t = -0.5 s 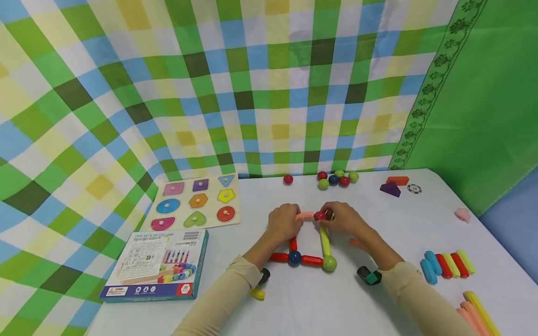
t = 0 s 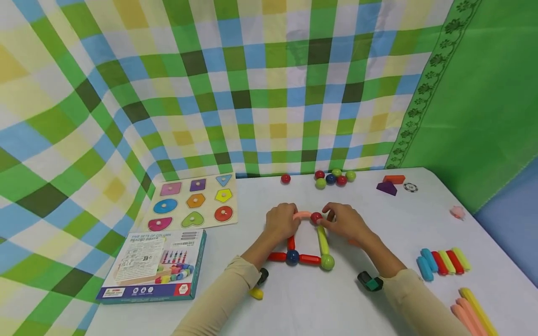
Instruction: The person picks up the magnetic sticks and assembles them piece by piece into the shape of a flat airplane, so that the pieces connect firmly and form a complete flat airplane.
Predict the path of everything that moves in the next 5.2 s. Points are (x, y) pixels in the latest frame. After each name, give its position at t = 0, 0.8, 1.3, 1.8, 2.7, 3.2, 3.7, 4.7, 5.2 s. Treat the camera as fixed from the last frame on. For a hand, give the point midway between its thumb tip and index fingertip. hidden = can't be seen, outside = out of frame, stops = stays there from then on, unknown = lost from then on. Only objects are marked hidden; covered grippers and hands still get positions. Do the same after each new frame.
multicolored magnetic stick and ball assembly: (292, 257) (292, 257) (292, 257) (295, 254) (292, 236) stops
short blue magnetic stick: (425, 269) (425, 269) (425, 269) (425, 269) (425, 269) (425, 269) (425, 269) (425, 269) (347, 269)
curved pink magnetic stick: (365, 246) (365, 246) (365, 246) (359, 245) (351, 244) (359, 244) (365, 248) stops
left hand: (302, 219) (302, 219) (302, 220) (290, 227) (280, 241) (274, 241) (268, 275) stops
right hand: (325, 221) (326, 243) (326, 242) (328, 241) (355, 233) (366, 249) (412, 263) (435, 279) (355, 275)

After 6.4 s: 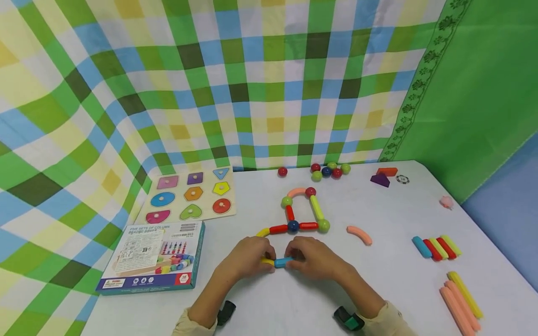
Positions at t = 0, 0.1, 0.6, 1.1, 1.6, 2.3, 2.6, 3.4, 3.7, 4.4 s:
short blue magnetic stick: (421, 247) (421, 247) (421, 247) (421, 247) (421, 247) (421, 247) (421, 247) (421, 246) (421, 245) (338, 270)
red magnetic ball: (337, 173) (337, 173) (337, 173) (337, 173) (335, 178) (310, 248) (301, 261) stops
right hand: (293, 260) (302, 252) (357, 197) (343, 173) (337, 178) (312, 249) (302, 262) (401, 240) (426, 249) (346, 278)

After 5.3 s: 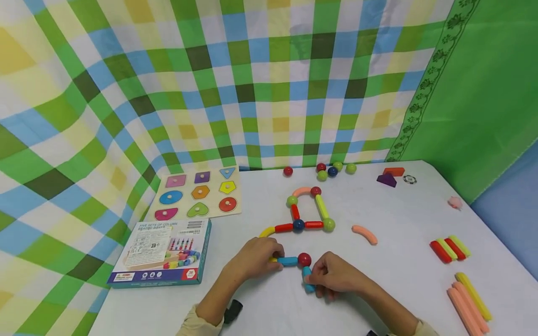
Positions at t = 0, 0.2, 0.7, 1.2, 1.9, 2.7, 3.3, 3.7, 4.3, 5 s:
green magnetic ball: (322, 175) (322, 175) (322, 175) (322, 175) (322, 177) (324, 277) (312, 303) (310, 304) (304, 303) (304, 303)
curved pink magnetic stick: (366, 233) (366, 233) (366, 233) (366, 233) (366, 233) (366, 233) (366, 233) (366, 233) (363, 231) (352, 254)
left hand: (287, 266) (286, 266) (288, 267) (288, 267) (288, 267) (310, 286) (311, 285) (310, 285) stops
right hand: (314, 285) (313, 285) (319, 264) (330, 179) (327, 179) (326, 282) (316, 307) (315, 307) (367, 233) (356, 257)

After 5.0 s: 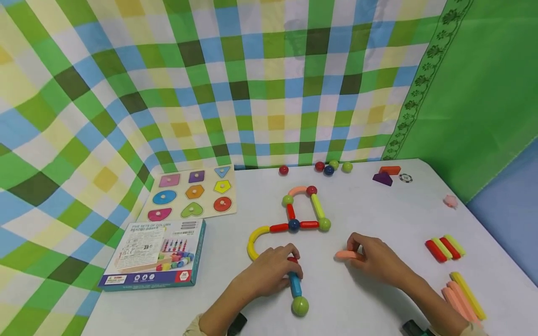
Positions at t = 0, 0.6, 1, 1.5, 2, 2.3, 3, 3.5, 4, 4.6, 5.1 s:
curved pink magnetic stick: (347, 255) (343, 277) (332, 298) (321, 312) (319, 315) (315, 321) (318, 310) stops
short red magnetic stick: (435, 251) (435, 251) (435, 251) (435, 251) (435, 251) (435, 251) (433, 246) (398, 245) (317, 263) (308, 258) (308, 250)
left hand: (301, 285) (301, 285) (301, 285) (301, 284) (292, 266) (289, 269) (289, 269) (289, 269) (288, 269) (288, 263) (276, 263)
right hand: (351, 258) (347, 281) (335, 302) (323, 317) (319, 321) (317, 322) (439, 252) (402, 254) (322, 267) (313, 261) (314, 255)

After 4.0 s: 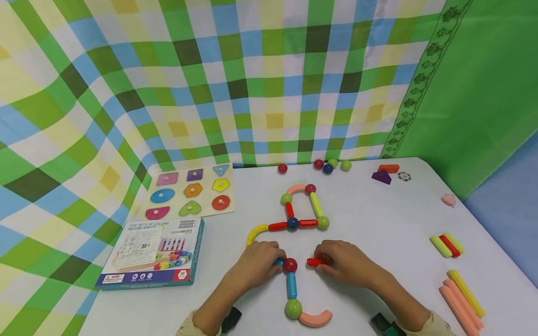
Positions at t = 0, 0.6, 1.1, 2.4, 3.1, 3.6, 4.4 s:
curved pink magnetic stick: (316, 320) (316, 320) (316, 320) (327, 301) (319, 309) stops
short red magnetic stick: (316, 262) (307, 257) (307, 250) (310, 250) (310, 250) (310, 251) (310, 256)
left hand: (287, 268) (286, 262) (275, 262) (285, 260) stops
right hand: (321, 266) (311, 261) (313, 254) (334, 302) (325, 284) (319, 252) (322, 261)

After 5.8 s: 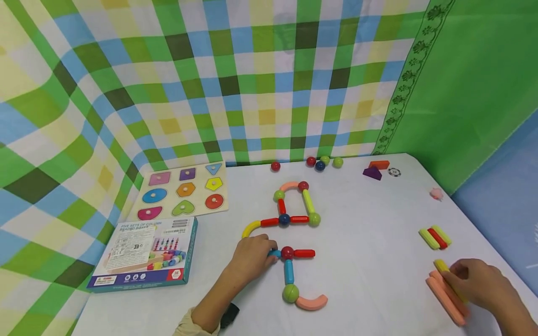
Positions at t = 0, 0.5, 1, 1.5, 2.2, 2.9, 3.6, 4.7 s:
long yellow magnetic stick: (448, 278) (391, 257) (351, 271) stops
green magnetic ball: (338, 162) (338, 162) (338, 162) (338, 162) (337, 167) (334, 224) (326, 252) (321, 252)
left hand: (281, 257) (281, 257) (280, 257) (280, 257) (280, 257) (291, 255) (301, 258) (302, 257)
right hand: (452, 281) (392, 254) (353, 268) (352, 185) (341, 167) (334, 227) (325, 255) (350, 269)

